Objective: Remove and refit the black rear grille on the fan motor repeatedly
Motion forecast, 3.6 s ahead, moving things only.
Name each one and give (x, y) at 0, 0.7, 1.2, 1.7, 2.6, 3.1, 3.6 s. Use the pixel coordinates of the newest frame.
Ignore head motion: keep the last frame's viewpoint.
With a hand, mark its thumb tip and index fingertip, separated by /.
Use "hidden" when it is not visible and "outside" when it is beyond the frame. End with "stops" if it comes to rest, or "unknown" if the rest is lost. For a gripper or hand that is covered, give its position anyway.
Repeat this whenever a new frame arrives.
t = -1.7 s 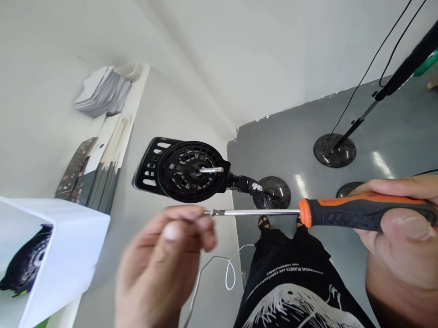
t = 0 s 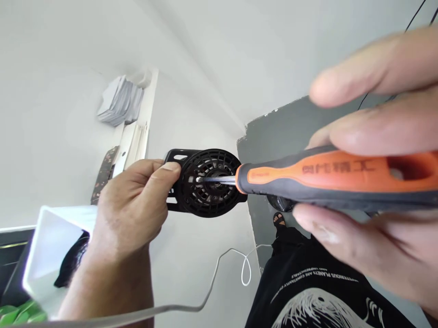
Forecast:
left hand: (174, 165)/(172, 179) (182, 163)/(183, 178) (188, 160)/(188, 179) (192, 159)/(189, 174) (193, 172)/(192, 164) (226, 201)/(178, 154) (229, 202)/(185, 154)

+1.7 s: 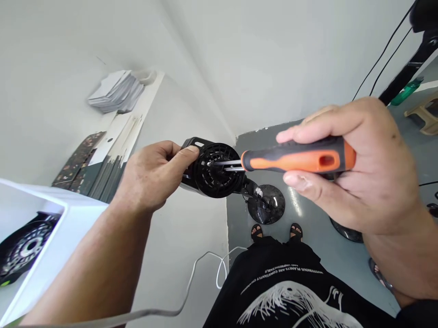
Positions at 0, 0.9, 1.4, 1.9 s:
orange and black screwdriver: (281, 159) (278, 144) (278, 153) (279, 152)
left hand: (194, 148)/(186, 163) (193, 159)/(190, 155) (215, 189)/(179, 145) (219, 187)/(185, 146)
right hand: (281, 170)/(298, 143) (286, 155)/(306, 131) (284, 160)/(298, 138) (285, 174)/(314, 105)

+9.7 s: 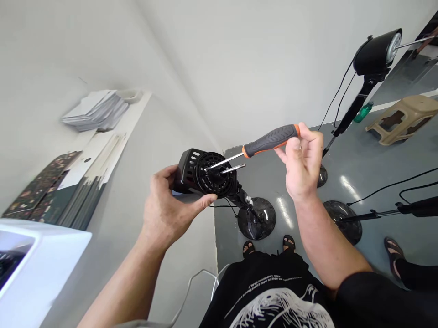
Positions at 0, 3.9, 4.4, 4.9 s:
orange and black screwdriver: (259, 146) hidden hidden (284, 187)
left hand: (215, 190)/(183, 169) outside outside unknown

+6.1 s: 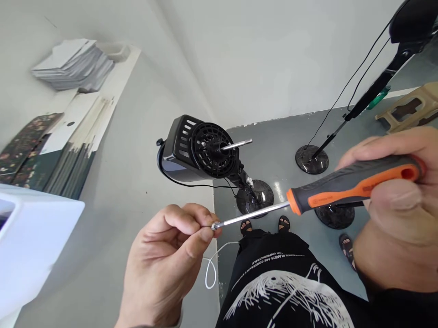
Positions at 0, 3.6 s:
orange and black screwdriver: (325, 192) (293, 157)
small silver screw: (215, 226) (232, 168)
right hand: (375, 187)/(363, 162) (318, 152)/(324, 140)

